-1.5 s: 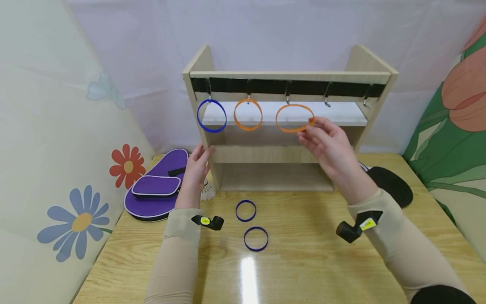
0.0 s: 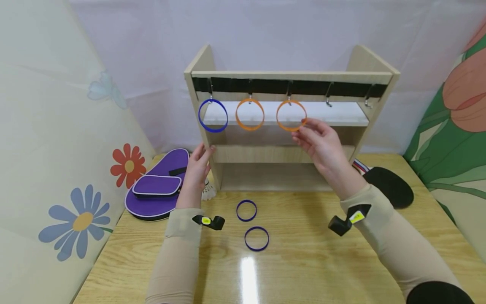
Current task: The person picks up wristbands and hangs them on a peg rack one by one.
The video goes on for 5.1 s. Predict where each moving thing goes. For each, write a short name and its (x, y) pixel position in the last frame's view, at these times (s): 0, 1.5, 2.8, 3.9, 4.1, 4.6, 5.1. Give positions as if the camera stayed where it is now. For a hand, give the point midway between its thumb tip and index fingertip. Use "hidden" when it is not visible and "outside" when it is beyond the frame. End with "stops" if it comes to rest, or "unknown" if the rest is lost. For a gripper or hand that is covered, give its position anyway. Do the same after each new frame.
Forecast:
right hand: (284, 125) (265, 169) (252, 211) (248, 226) (247, 228) (250, 229) (252, 227)

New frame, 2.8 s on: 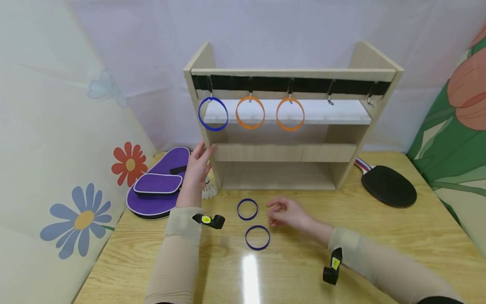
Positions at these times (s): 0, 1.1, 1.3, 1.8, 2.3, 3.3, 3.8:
blue wristband: (257, 237) (257, 237) (257, 237) (258, 239) (261, 238) (273, 226) (282, 209)
right hand: (253, 210) (248, 225) (248, 226) (250, 228) (253, 226) (263, 216) (276, 201)

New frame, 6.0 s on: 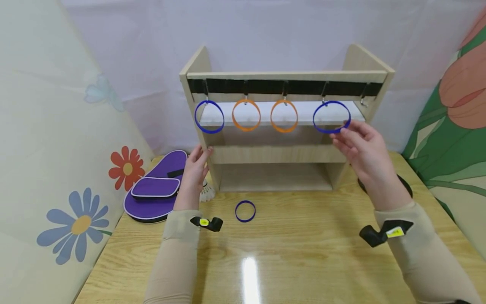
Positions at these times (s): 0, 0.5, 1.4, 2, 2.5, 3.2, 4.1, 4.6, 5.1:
blue wristband: (332, 117) (327, 116) (321, 117) stops
right hand: (323, 127) (318, 125) (305, 132) (294, 150) (269, 174) (249, 195) (241, 204) stops

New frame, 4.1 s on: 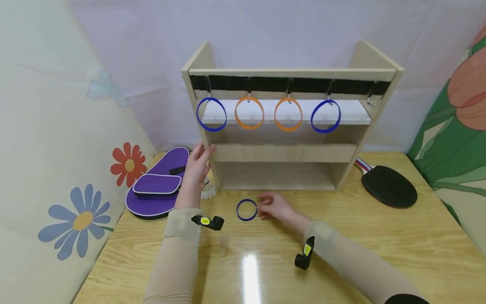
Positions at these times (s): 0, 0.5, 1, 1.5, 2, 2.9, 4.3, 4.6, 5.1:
blue wristband: (247, 209) (247, 209) (247, 210) (248, 210) (249, 212) (261, 202) (314, 168) (330, 154) (357, 129)
right hand: (242, 202) (240, 202) (239, 203) (240, 204) (242, 206) (254, 195) (310, 167) (323, 154) (349, 132)

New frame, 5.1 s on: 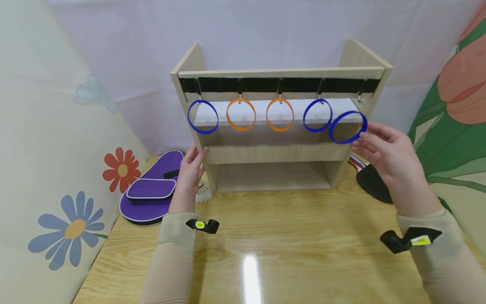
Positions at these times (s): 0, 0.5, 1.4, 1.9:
blue wristband: (348, 127) (359, 111) (357, 115) (356, 116)
right hand: (341, 130) (353, 116) (349, 120) (347, 133)

